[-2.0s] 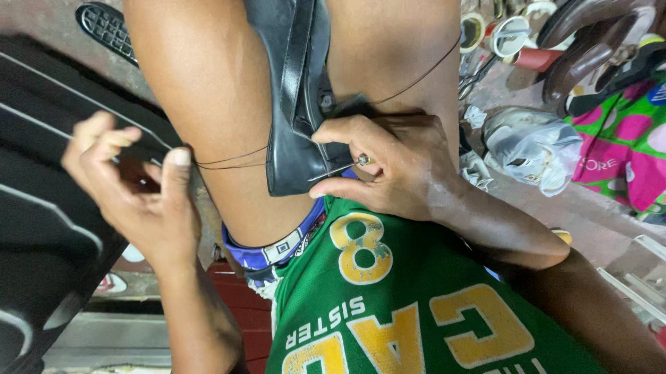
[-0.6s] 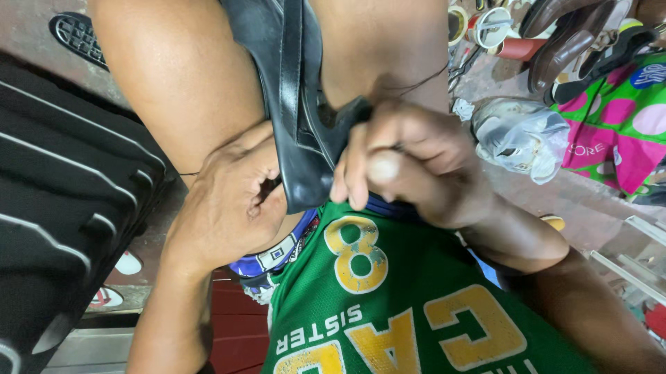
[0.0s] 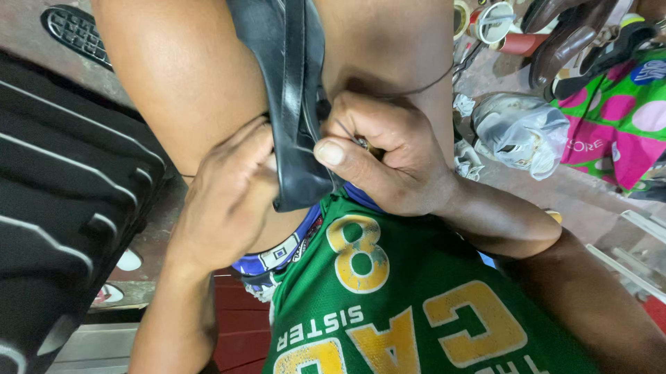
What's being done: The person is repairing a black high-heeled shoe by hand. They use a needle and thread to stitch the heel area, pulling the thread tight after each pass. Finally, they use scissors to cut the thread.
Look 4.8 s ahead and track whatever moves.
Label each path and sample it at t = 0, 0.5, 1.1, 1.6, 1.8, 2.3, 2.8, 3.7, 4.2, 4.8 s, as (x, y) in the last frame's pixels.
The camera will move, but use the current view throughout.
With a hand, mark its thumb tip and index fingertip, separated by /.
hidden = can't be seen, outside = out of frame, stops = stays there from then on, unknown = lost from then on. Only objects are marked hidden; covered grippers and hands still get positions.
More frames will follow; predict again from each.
black high-heeled shoe: (291, 96) (298, 98) (295, 103) (295, 110) (294, 109) (306, 108) (314, 112) (318, 112) (317, 117) (293, 113)
stitching awl with yellowish handle: (359, 142) (439, 95) (358, 175) (349, 179) (345, 180) (336, 181) (336, 178) (377, 172) (373, 177) (357, 182)
dark sewing thread: (421, 88) (404, 69) (406, 83) (406, 83) (406, 83) (406, 83) (406, 83) (231, 196) (269, 215) (416, 78)
left hand: (277, 173)/(300, 137) (300, 179)/(293, 165) (284, 169)/(285, 145) (273, 170)/(281, 152) (273, 170)/(284, 150) (280, 163)/(281, 157) (283, 160)/(278, 161) (246, 217)/(216, 199) (200, 215)/(226, 221) (302, 198)/(302, 195)
right hand: (323, 148)/(350, 167) (436, 94)/(422, 84) (373, 179)/(351, 167) (380, 191)/(349, 173) (390, 205)/(344, 174) (364, 193)/(343, 179) (357, 192)/(343, 179) (363, 181)/(384, 169) (375, 179)/(378, 170) (365, 191)/(369, 175)

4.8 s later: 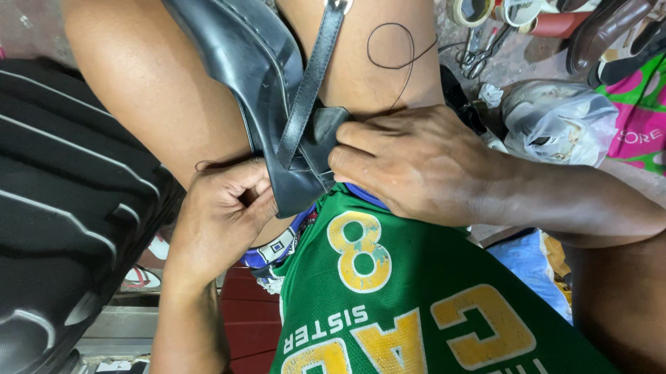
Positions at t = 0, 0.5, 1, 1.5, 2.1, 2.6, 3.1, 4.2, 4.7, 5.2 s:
black high-heeled shoe: (273, 102) (281, 99) (270, 99) (267, 82) (252, 95) (265, 84) (259, 91) (262, 87) (274, 97) (285, 99)
stitching awl with yellowish handle: (335, 171) (327, 172) (398, 114) (380, 171) (394, 175) (390, 168) (387, 162) (343, 168) (352, 170) (394, 138)
dark sewing thread: (398, 57) (389, 52) (395, 99) (387, 101) hidden hidden hidden (385, 93) (403, 83) (406, 79)
left hand: (286, 189)/(286, 185) (267, 191)/(266, 190) (238, 174)/(231, 160) (320, 184)/(313, 185) (357, 219)/(313, 156) (360, 230)/(293, 145) (239, 194)/(229, 173) (234, 188)/(229, 171) (269, 180)/(228, 196) (268, 187)/(269, 170)
right hand: (344, 181)/(347, 163) (346, 179)/(347, 163) (366, 144)/(415, 111) (358, 207)/(365, 164) (372, 196)/(363, 175) (405, 128)/(395, 104) (387, 174)/(369, 139) (327, 211)/(309, 121) (343, 182)/(360, 163) (383, 157)/(380, 171)

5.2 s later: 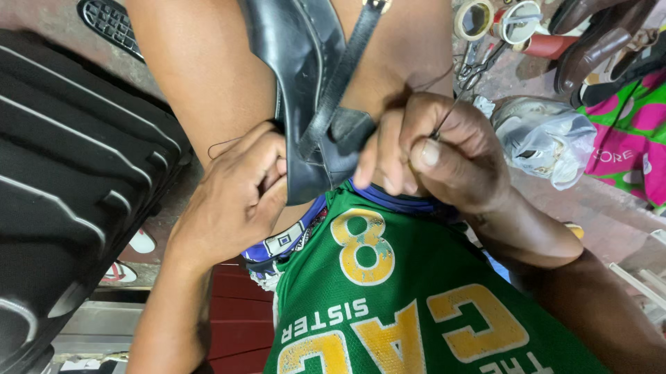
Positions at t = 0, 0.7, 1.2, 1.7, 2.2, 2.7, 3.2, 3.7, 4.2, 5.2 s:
black high-heeled shoe: (312, 91) (306, 91) (303, 90) (307, 96) (309, 96) (295, 95) (297, 91) (315, 103) (314, 103) (250, 90)
stitching awl with yellowish handle: (436, 133) (424, 101) (350, 167) (341, 173) (329, 170) (322, 172) (328, 172) (374, 159) (375, 164) hidden
dark sewing thread: (435, 81) (398, 127) (433, 114) (433, 114) (433, 114) (433, 114) (433, 114) (231, 171) (235, 175) (408, 106)
left hand: (288, 180)/(291, 161) (278, 174)/(287, 152) (282, 160)/(285, 143) (277, 177)/(284, 132) (274, 171)/(282, 139) (269, 175)/(286, 122) (284, 174)/(279, 152) (275, 206)/(260, 183) (160, 183)/(175, 190) (210, 178)/(219, 166)
right hand: (427, 150)/(417, 165) (404, 144)/(406, 148) (376, 171)/(347, 158) (372, 200)/(345, 165) (344, 184)/(347, 178) (351, 187)/(335, 170) (331, 174)/(336, 158) (350, 168)/(374, 158) (349, 175)/(367, 164) (337, 184)/(336, 163)

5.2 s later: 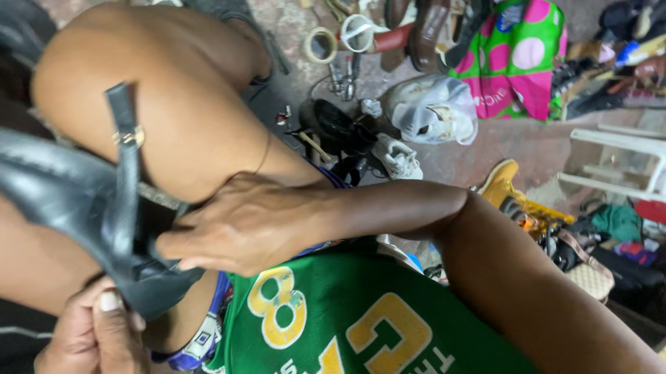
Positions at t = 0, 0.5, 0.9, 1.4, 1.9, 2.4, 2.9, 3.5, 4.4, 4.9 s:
black high-heeled shoe: (88, 218) (82, 232) (76, 240) (109, 222) (103, 186) (68, 192) (76, 192) (79, 184) (97, 188) (110, 189)
stitching awl with yellowish handle: hidden hidden hidden hidden (231, 202) (222, 214) (259, 221) (245, 225) (225, 231) (208, 237)
dark sewing thread: (262, 156) (249, 159) (217, 175) (233, 161) (230, 160) (227, 158) (230, 182) (226, 155) (213, 157) (206, 162)
left hand: (106, 303)/(115, 286) (118, 305)/(125, 288) (129, 273)/(129, 260) (148, 212)/(145, 201) (107, 257)/(94, 256) (176, 256)/(155, 257) (173, 283)/(138, 244) (224, 271)/(93, 254) (146, 271)/(127, 256) (123, 276)/(104, 278)
right hand: (188, 271)/(181, 252) (211, 271)/(160, 261) (165, 292)/(152, 275) (171, 264)/(166, 248) (215, 249)/(233, 186) (201, 237)/(233, 201) (245, 262)/(252, 248) (316, 38)/(321, 12) (215, 287)/(181, 221) (187, 283)/(155, 228)

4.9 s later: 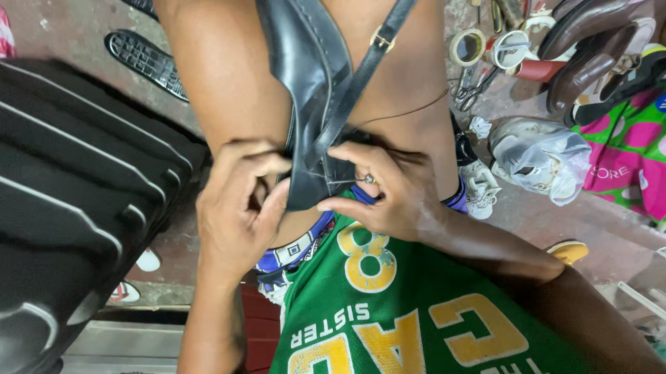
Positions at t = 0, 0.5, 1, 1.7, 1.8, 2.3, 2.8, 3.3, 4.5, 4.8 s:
black high-heeled shoe: (317, 96) (328, 91) (315, 97) (309, 105) (310, 106) (319, 100) (318, 95) (315, 94) (316, 104) (309, 108)
stitching awl with yellowish handle: (367, 179) (372, 179) (363, 174) (378, 161) (379, 166) (404, 157) (425, 109) (354, 170) (331, 171) hidden
dark sewing thread: (408, 110) (415, 112) (260, 177) (430, 101) (430, 102) (429, 95) (394, 137) (436, 124) stops
left hand: (290, 177)/(275, 170) (291, 185)/(250, 208) (249, 181)/(231, 165) (276, 175)/(249, 209) (275, 180)/(251, 202) (300, 174)/(279, 182) (306, 191)/(292, 167) (306, 178)/(302, 155) stops
right hand: (322, 210)/(335, 148) (327, 206)/(339, 153) (338, 217)/(345, 143) (370, 171)/(383, 154) (381, 166)/(390, 158) (390, 159)/(397, 176) (426, 122)/(419, 127) (375, 177)/(352, 162) (357, 202)/(340, 174) (354, 192)/(344, 177)

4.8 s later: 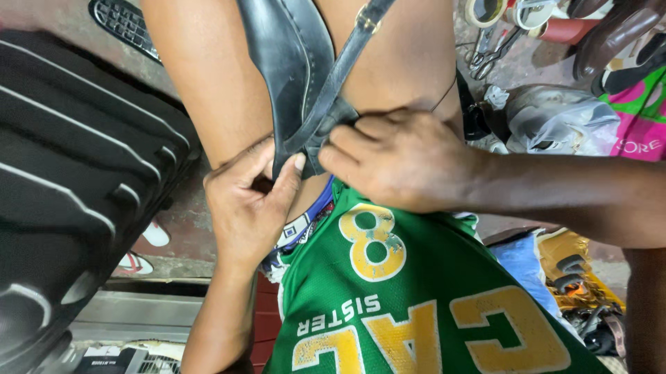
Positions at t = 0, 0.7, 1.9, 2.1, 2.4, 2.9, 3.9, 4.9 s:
black high-heeled shoe: (300, 75) (293, 80) (318, 79) (316, 79) (324, 81) (327, 79) (307, 72) (294, 88)
stitching awl with yellowish handle: hidden hidden (394, 135) (392, 135) (399, 136) (402, 137) (343, 145) (392, 122)
dark sewing thread: (445, 96) (445, 96) (287, 169) (203, 166) (261, 165) (262, 174) (456, 88) (376, 126)
left hand: (298, 158)/(291, 133) (296, 151)/(290, 126) (264, 176)/(264, 163) (282, 198)/(266, 158) (257, 193)/(248, 182) (234, 221)/(237, 226) (287, 166)/(302, 155) (252, 158)/(249, 150)
right hand: (352, 171)/(340, 154) (349, 164)/(325, 147) (369, 142)/(384, 136) (371, 141)/(377, 134) (373, 147)/(384, 138) (373, 147)/(383, 138) (353, 160)/(354, 144) (385, 140)/(431, 120)

